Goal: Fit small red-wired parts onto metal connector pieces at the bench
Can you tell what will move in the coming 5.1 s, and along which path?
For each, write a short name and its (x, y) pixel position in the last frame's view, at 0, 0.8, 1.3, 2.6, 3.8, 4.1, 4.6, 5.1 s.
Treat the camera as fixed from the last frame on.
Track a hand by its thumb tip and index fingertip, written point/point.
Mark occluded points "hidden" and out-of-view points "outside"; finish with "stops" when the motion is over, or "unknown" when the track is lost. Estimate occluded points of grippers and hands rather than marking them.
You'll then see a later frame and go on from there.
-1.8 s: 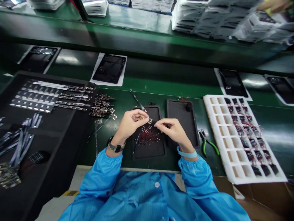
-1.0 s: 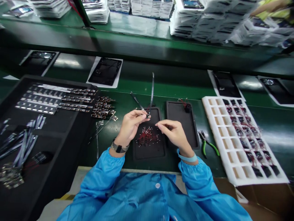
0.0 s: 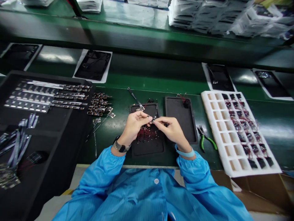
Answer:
small circuit board with flat ribbon cable: (153, 120) (152, 122) (155, 123) (138, 108) (138, 111) (137, 111) (144, 120) (150, 127)
left hand: (154, 118)/(149, 119) (153, 120)/(148, 121) (154, 122)/(149, 123) (133, 107)/(130, 106) (137, 109)/(135, 107) (136, 109)/(135, 107) (145, 118)/(146, 114) (148, 129)/(152, 127)
right hand: (154, 123)/(153, 126) (153, 124)/(153, 126) (153, 126)/(154, 127) (147, 126)/(151, 125) (150, 125)/(150, 125) (149, 127)/(149, 128) (150, 127)/(151, 128) (151, 131)/(152, 133)

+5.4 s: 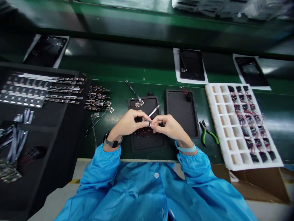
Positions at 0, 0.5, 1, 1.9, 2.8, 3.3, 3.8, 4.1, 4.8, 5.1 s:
small circuit board with flat ribbon cable: (150, 123) (149, 123) (150, 123) (149, 125) (149, 104) (250, 54) (217, 68) stops
left hand: (148, 123)/(152, 122) (148, 123)/(151, 122) (149, 123)/(151, 122) (149, 128)/(150, 125) (174, 105)/(174, 101) (281, 54)/(285, 50) (231, 80)/(228, 82) (225, 109)/(214, 104) (163, 104)/(162, 100) (100, 133)/(103, 129)
right hand: (151, 127)/(152, 128) (150, 127)/(152, 128) (151, 127)/(152, 128) (150, 131)/(151, 130) (181, 105)/(178, 107) (188, 102)/(185, 106) (190, 101)/(187, 103) (197, 173)/(193, 174) unknown

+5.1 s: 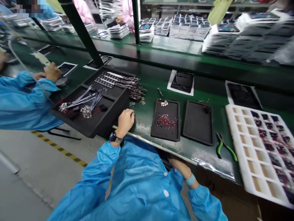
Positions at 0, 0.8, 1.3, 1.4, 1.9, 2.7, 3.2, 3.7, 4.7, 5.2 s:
small circuit board with flat ribbon cable: (131, 105) (131, 105) (131, 105) (131, 105) (137, 100) (147, 91) (153, 89) (155, 94) (159, 98) (160, 99)
small black speaker with red wires: (207, 110) (207, 110) (207, 110) (207, 110) (207, 110) (207, 110) (210, 114) (210, 113) (210, 116) (210, 116)
left hand: (134, 114)/(136, 114) (135, 111)/(139, 108) (124, 117)/(129, 112) (128, 115)/(132, 111) (150, 100)/(147, 102) (152, 88)/(150, 87) (158, 87)/(158, 82) (161, 92)/(159, 89) (162, 96)/(159, 94) (163, 97)/(160, 95)

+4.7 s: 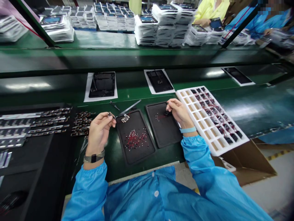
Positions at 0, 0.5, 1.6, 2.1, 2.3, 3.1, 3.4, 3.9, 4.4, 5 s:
small circuit board with flat ribbon cable: (113, 117) (114, 117) (137, 123) (139, 124) (139, 125) (140, 127) (139, 127) (139, 127) (139, 128) (113, 117)
left hand: (113, 118)/(110, 115) (114, 118)/(110, 116) (135, 123)/(131, 123) (137, 125)/(133, 126) (139, 126)/(134, 127) (140, 128)/(136, 128) (139, 127)/(137, 126) (138, 126)/(137, 127) (138, 126)/(137, 128) (110, 117)/(109, 119)
right hand: (169, 103)/(169, 103) (168, 104)/(168, 105) (141, 126)/(141, 127) (140, 127)/(141, 129) (140, 127)/(141, 129) (140, 130)/(141, 132) (140, 129)/(141, 131) (139, 130)/(140, 130) (139, 130)/(140, 130) (134, 134)/(136, 133)

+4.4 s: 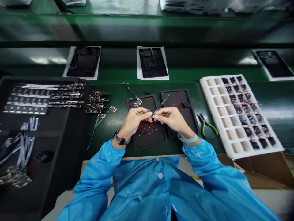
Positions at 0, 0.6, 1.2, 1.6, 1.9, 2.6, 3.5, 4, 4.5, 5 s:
small circuit board with flat ribbon cable: (153, 115) (125, 100) (130, 101) (129, 100) (130, 100) (134, 104) (148, 119) stops
tiny red-wired part: hidden hidden (143, 120) (142, 121) (143, 119) (149, 116) (150, 120) stops
left hand: (153, 114)/(151, 115) (125, 99)/(123, 101) (129, 100)/(127, 101) (128, 100)/(126, 101) (129, 101)/(128, 100) (133, 103)/(133, 98) (147, 120)/(149, 117) (148, 121)/(147, 119) stops
right hand: (153, 118)/(154, 118) (146, 120)/(148, 120) (143, 120)/(144, 120) (142, 121)/(141, 122) (144, 120)/(143, 120) (150, 117)/(150, 118) (150, 122)/(151, 124) stops

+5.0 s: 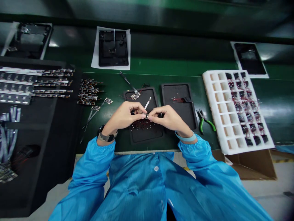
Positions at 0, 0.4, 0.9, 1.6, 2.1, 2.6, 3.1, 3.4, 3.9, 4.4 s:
small circuit board with flat ribbon cable: (147, 115) (148, 116) (147, 116) (148, 118) (148, 119) (146, 115) (195, 65) (287, 40) (266, 63) (266, 63)
left hand: (147, 116)/(146, 114) (147, 117)/(146, 115) (147, 116)/(146, 115) (147, 118)/(146, 116) (148, 119)/(146, 117) (147, 116)/(144, 114) (193, 64)/(193, 67) (270, 45)/(274, 40) (234, 66)/(229, 66) (210, 117)/(199, 110)
right hand: (148, 118)/(148, 120) (148, 119)/(149, 121) (148, 118)/(149, 121) (148, 120)/(148, 121) (148, 120)/(149, 121) (153, 114)/(150, 114) (182, 92)/(178, 93) (185, 92)/(182, 95) (190, 91)/(187, 91) (254, 85)/(238, 83)

